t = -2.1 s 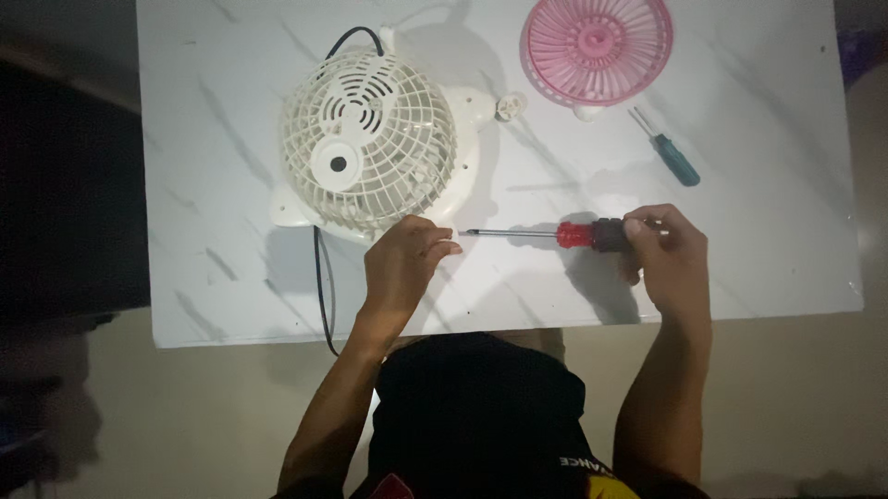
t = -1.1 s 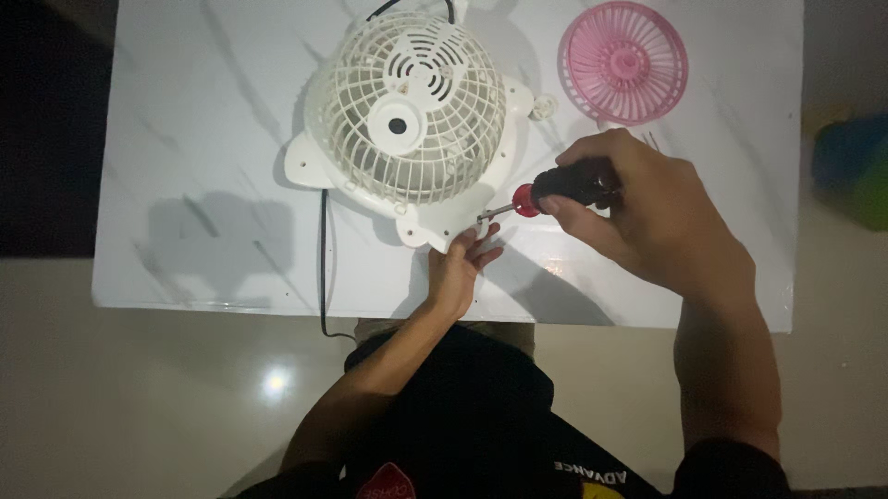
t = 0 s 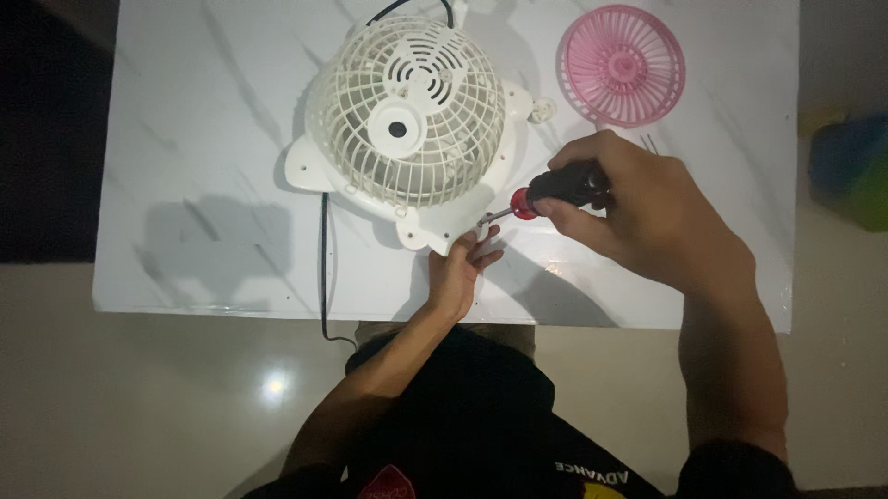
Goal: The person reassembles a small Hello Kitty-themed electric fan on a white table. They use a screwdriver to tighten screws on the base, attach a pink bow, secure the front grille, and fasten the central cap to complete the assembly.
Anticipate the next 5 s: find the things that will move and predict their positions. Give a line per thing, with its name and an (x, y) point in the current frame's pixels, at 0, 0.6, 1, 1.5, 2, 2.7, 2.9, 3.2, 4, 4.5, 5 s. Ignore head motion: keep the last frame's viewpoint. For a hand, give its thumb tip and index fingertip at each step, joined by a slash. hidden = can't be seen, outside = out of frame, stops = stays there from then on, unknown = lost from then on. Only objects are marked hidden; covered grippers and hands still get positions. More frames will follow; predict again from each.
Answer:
red and black screwdriver: (544, 195) (539, 201) (538, 202) (536, 213) (520, 197) (498, 207) (510, 203) (508, 215) (502, 213) (511, 208) (497, 221)
right hand: (544, 214)/(567, 163) (539, 219)/(562, 169) (540, 222)/(562, 173) (541, 240)/(561, 191) (526, 227)/(521, 153) (485, 212)/(475, 156) (486, 211)/(485, 140) (508, 234)/(489, 163) (501, 238)/(502, 190) (510, 199)/(536, 160) (492, 232)/(491, 186)

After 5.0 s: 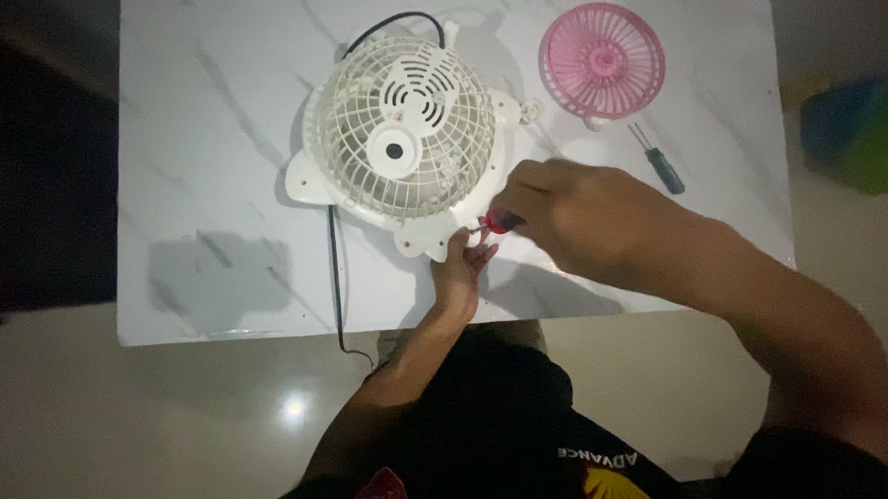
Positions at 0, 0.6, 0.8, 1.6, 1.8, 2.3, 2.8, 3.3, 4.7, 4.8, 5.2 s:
white fan with pink bow: (404, 141) (397, 138) (401, 139) (404, 144) (402, 144) (402, 147) (401, 143) (404, 143) (394, 133) stops
red and black screwdriver: (501, 219) (505, 196) (509, 207) (512, 206) (509, 203) (505, 206) (499, 202) (560, 207) (532, 205) stops
white control knob: (531, 111) (531, 111) (531, 111) (531, 111) (531, 111) (531, 111) (531, 111) (531, 111) hidden hidden (471, 179)
left hand: (465, 231)/(472, 226) (458, 230)/(464, 218) (462, 229)/(468, 219) (464, 232)/(472, 221) (463, 235)/(472, 222) (461, 235)/(469, 222) (449, 232)/(469, 223) (449, 235)/(469, 221) (442, 244)/(470, 247) (443, 244)/(471, 250) (504, 319)/(498, 322)
right hand: (497, 230)/(491, 186) (515, 216)/(507, 173) (519, 225)/(523, 186) (530, 241)/(535, 201) (548, 234)/(514, 191) (541, 235)/(507, 205) (517, 227)/(499, 193) (595, 240)/(567, 212) (519, 117)/(512, 96) (529, 113)/(525, 91) (492, 157)/(454, 155)

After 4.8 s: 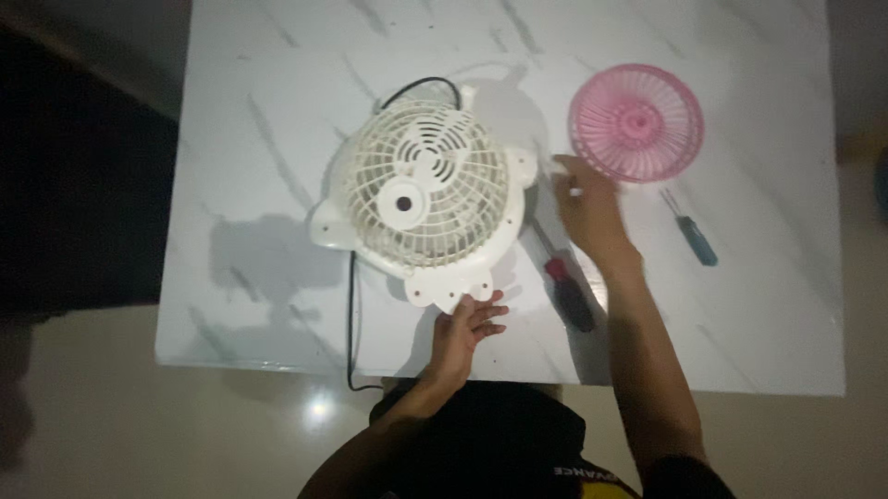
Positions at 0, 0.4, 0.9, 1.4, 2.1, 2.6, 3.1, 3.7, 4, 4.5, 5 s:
white fan with pink bow: (422, 197) (421, 195) (421, 195) (421, 195) (416, 167) (410, 168) (407, 172) (402, 176) (399, 178) (408, 179) (409, 178)
white control knob: hidden (485, 246) (439, 270) (420, 271) (364, 204) (384, 195) (382, 188) (383, 200) (379, 198) (382, 203) (387, 214)
left hand: (464, 295)/(493, 300) (515, 379)/(511, 379) (442, 285)/(421, 255) (434, 286)/(415, 252) (379, 234)/(356, 205) (392, 227)/(389, 196) (378, 213)/(389, 186) (394, 218)/(396, 189) (393, 212)/(393, 184) (392, 221)/(389, 193) (386, 233)/(390, 219)
right hand: (558, 179)/(557, 158) (510, 232)/(476, 224) (451, 282)/(448, 252) (434, 284)/(432, 257) (478, 219)/(481, 206) (438, 219)/(435, 200) (407, 214)/(400, 198) (408, 210)/(399, 194) (411, 210)/(396, 190) (410, 217)/(393, 198) (414, 225)/(391, 198)

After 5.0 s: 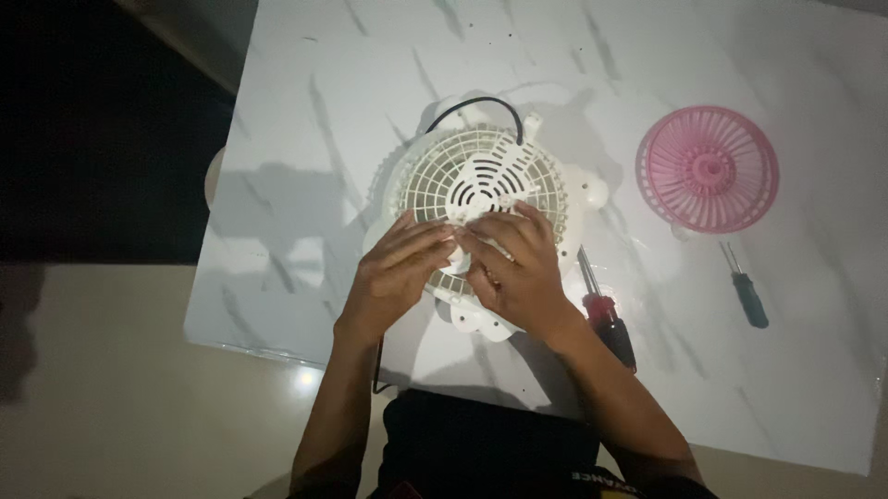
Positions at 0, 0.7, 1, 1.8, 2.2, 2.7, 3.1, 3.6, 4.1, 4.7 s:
white fan with pink bow: (479, 213) (485, 210) (487, 209) (481, 208) (478, 209) (483, 218) (479, 229) (481, 237) (476, 237) (480, 225)
white control knob: (457, 255) (461, 252) (456, 252) (449, 252) (447, 249) (445, 253) (441, 250) (444, 254) (446, 254) (463, 231)
left hand: (443, 263)/(451, 251) (439, 261)/(459, 252) (447, 263)/(456, 253) (456, 269)/(448, 252) (457, 269)/(440, 235) (458, 265)/(436, 237) (455, 264)/(436, 237) (463, 265)/(431, 249) (445, 268)/(448, 242) (418, 299)/(403, 250)
right hand: (474, 260)/(458, 234) (464, 264)/(465, 238) (461, 262)/(461, 239) (465, 263)/(461, 248) (477, 266)/(460, 238) (476, 265)/(465, 239) (491, 266)/(482, 232) (489, 267)/(482, 234) (489, 270)/(484, 235) (552, 289)/(585, 260)

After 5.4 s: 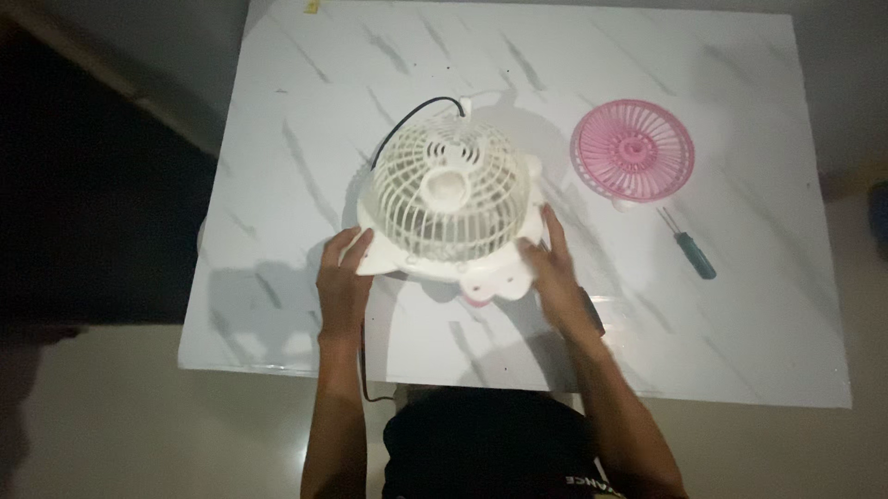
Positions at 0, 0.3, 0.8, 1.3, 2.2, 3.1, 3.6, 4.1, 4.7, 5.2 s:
white fan with pink bow: (450, 205) (457, 179) (446, 180) (455, 160) (468, 164) (468, 164) (468, 164) (468, 164) (466, 163) (460, 155)
pink round grille: (633, 150) (633, 150) (633, 150) (633, 150) (632, 138) (571, 226) (502, 200) (496, 199) (494, 186) (491, 180)
left hand: (375, 261)/(372, 231) (398, 231)/(374, 211) (391, 220)/(352, 179) (416, 237)/(360, 211) (409, 272)/(366, 247) (524, 268)/(523, 248) (473, 262)/(461, 252) (461, 259)/(443, 265) (456, 244)/(376, 190) (453, 229)/(410, 187)
right hand: (521, 240)/(539, 205) (601, 171)/(556, 178) (546, 205)/(560, 169) (560, 263)/(568, 240) (603, 190)/(608, 177) (641, 234)/(645, 212) (500, 234)/(564, 175) (494, 225)/(550, 178) (485, 213)/(524, 171) (471, 207)/(516, 167)

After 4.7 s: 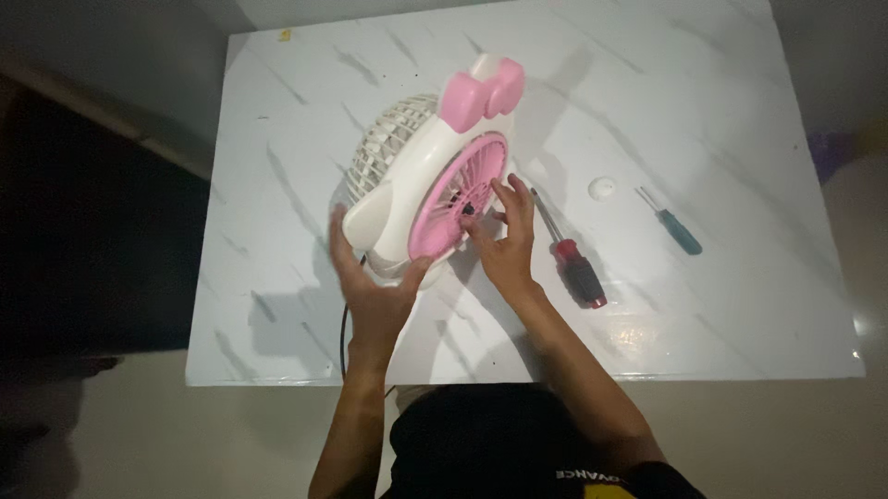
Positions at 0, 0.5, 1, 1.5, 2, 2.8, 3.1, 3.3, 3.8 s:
white round center cap: (602, 187) (602, 187) (602, 187) (602, 187) (556, 194) (469, 208) stops
left hand: (426, 257)/(338, 213) (424, 242)/(376, 206) (439, 245)/(372, 205) (434, 239)/(372, 210) (435, 245)/(370, 214) (386, 232)/(360, 204) (379, 231)/(366, 208) stops
right hand: (460, 224)/(492, 179) (445, 219)/(485, 175) (462, 217)/(481, 182) (514, 224)/(513, 208) (585, 205)/(587, 188) (466, 221)/(474, 188) (463, 220)/(472, 192) (473, 205)/(486, 214) (469, 218)/(476, 214)

